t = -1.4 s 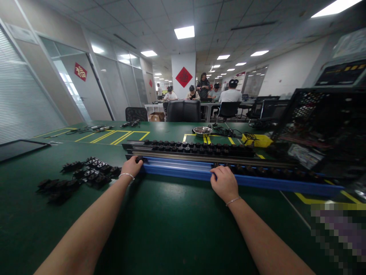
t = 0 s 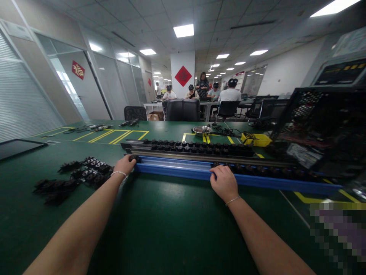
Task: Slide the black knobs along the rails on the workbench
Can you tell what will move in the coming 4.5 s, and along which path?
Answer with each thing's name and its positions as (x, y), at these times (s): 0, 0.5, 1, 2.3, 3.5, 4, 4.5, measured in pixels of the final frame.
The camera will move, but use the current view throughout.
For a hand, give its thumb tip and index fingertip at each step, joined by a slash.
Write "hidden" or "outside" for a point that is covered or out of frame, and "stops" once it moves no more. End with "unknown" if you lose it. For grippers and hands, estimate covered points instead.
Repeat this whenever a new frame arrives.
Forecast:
black knob: (132, 158) (124, 161) (124, 164) (125, 166) stops
left hand: (135, 160)/(133, 157) (127, 161)/(124, 161) (125, 165)/(121, 165) (185, 172)/(188, 163) (188, 180)/(191, 168) stops
right hand: (214, 173)/(210, 173) (214, 173)/(210, 172) (214, 174)/(210, 173) (214, 173)/(210, 173) (215, 173)/(212, 164) (214, 174)/(210, 165) (213, 174)/(209, 166)

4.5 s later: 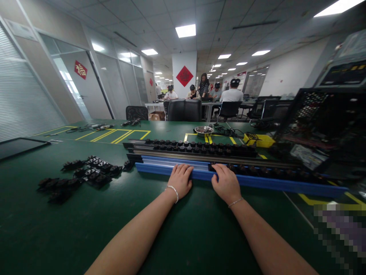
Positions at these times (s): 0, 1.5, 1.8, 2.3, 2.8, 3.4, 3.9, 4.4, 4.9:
black knob: (212, 167) (206, 166) (204, 166) (201, 165) (201, 165) (198, 164) (194, 164) (190, 164) (186, 163)
left hand: (190, 181)/(194, 168) (194, 186)/(201, 171) (197, 186)/(204, 171) (202, 183)/(207, 166) (204, 182)/(207, 166) (202, 180)/(204, 166) (198, 179)/(199, 166) (195, 178)/(195, 165) (192, 177)/(192, 165)

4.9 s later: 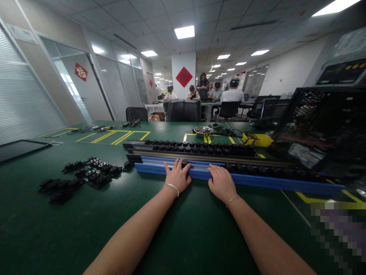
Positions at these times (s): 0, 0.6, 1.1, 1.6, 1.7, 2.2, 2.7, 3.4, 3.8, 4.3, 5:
black knob: (185, 163) (180, 163) (176, 162) (173, 161) (172, 161) (169, 161) (166, 161) (162, 160) (161, 160) (158, 160) (156, 160)
left hand: (190, 176)/(191, 164) (185, 175)/(185, 164) (181, 174)/(182, 164) (177, 174)/(179, 163) (176, 173)/(178, 163) (173, 172)/(174, 163) (171, 171)/(171, 163) (167, 170)/(168, 162) (166, 170)/(166, 162) (163, 169)/(164, 162) (161, 169)/(161, 161)

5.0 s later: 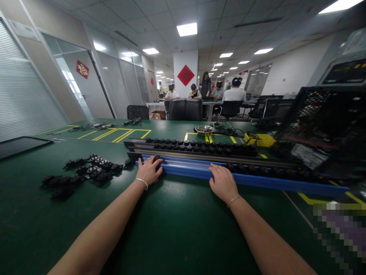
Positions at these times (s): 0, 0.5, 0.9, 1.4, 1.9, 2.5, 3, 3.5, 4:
black knob: (157, 158) (154, 158) (153, 158) (150, 158) (147, 157) (145, 158) (142, 157) (141, 158) (136, 157)
left hand: (162, 167)/(162, 160) (158, 166)/(159, 159) (157, 166)/(158, 159) (155, 165)/(155, 159) (151, 164)/(151, 158) (152, 163)/(152, 157) (147, 159)/(148, 156) (147, 159)/(147, 156) (141, 157)/(142, 156)

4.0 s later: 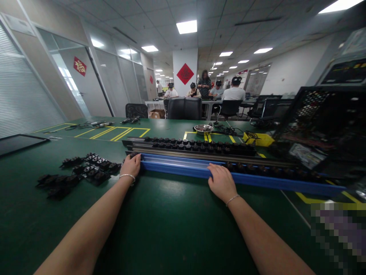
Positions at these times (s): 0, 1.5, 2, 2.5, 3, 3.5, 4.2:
black knob: (134, 156) (119, 160) stops
black knob: (222, 164) hidden (223, 166) (220, 165) (218, 165) (215, 165) (209, 164)
left hand: (139, 156)/(141, 155) (131, 155)/(123, 151) (190, 172)/(189, 159) (187, 174)/(185, 162) stops
right hand: (212, 176)/(207, 168) (219, 170)/(220, 160) (220, 170)/(223, 160) (218, 170)/(222, 160) (217, 170)/(222, 162) (216, 171)/(219, 162) (214, 172)/(214, 164)

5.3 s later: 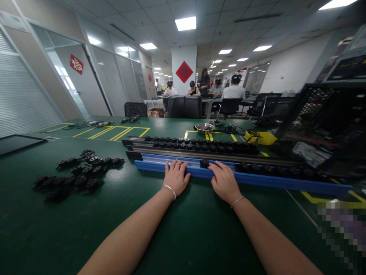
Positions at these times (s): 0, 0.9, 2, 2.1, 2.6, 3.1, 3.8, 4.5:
black knob: (205, 163) (202, 163) (199, 162) (199, 162) (197, 162) (197, 162) (195, 163) (189, 161)
left hand: (189, 174)/(187, 163) (202, 185)/(204, 166) (204, 183)/(205, 164) (204, 182)/(205, 164) (203, 181)/(203, 164) (204, 180)/(203, 163) (206, 176)/(201, 163) (200, 174)/(195, 162)

